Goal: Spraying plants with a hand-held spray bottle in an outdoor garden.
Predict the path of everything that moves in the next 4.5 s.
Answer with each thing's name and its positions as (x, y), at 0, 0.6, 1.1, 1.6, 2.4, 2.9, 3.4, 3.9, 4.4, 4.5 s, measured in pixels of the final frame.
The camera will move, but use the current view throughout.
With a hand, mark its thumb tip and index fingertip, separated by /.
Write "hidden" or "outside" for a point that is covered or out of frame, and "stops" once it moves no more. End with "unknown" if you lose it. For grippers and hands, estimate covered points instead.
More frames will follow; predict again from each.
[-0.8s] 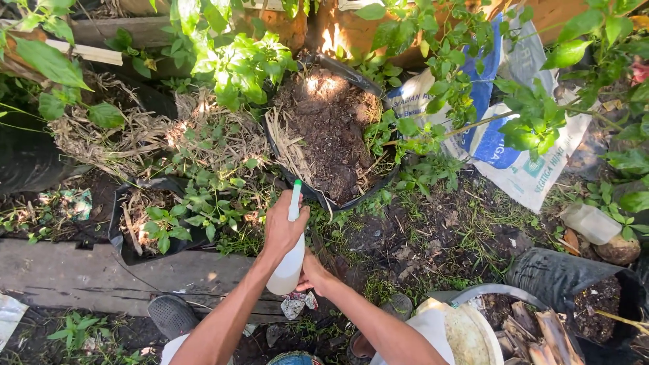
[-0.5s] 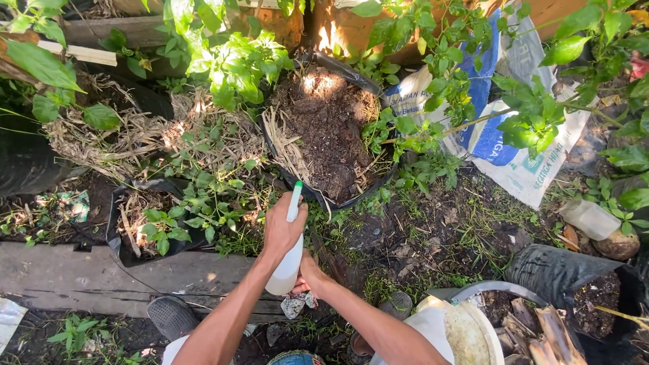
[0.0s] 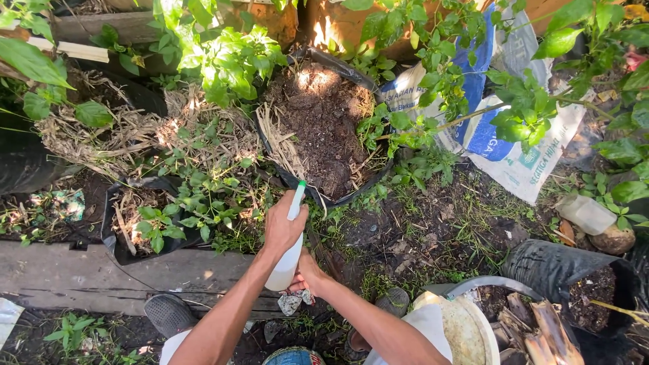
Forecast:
white spray bottle with green nozzle: (289, 246) (291, 245) (294, 246) (294, 250) (293, 248) (293, 246) (293, 245) (293, 243) (267, 220) (270, 223)
left hand: (304, 206)/(298, 199) (312, 206)/(304, 201) (316, 209)/(309, 205) (317, 214)/(310, 211) (323, 216)/(314, 211) (319, 214)/(311, 210) (319, 214)/(312, 204) (317, 212)/(310, 203) (266, 183)/(255, 179) (273, 187)/(264, 177)
right hand: (298, 245)/(281, 263) (299, 245)/(282, 260) (298, 249)/(279, 265) (298, 251)/(277, 269) (299, 250)/(276, 266) (299, 248)/(276, 266) (300, 247)/(277, 264) (298, 246)/(278, 262) (290, 218)/(287, 219) (291, 219)/(286, 223)

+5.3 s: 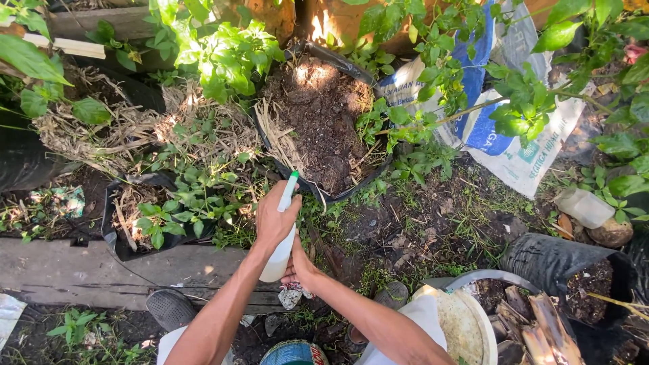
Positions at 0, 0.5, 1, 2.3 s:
white spray bottle with green nozzle: (280, 235) (282, 235) (282, 233) (250, 204)
left hand: (299, 196)/(293, 185) (297, 196)/(289, 187) (293, 195)/(285, 191) (232, 151)/(227, 151)
right hand: (298, 234)/(274, 255) (300, 232)/(279, 253) (301, 228)/(283, 249) (280, 202)/(294, 183)

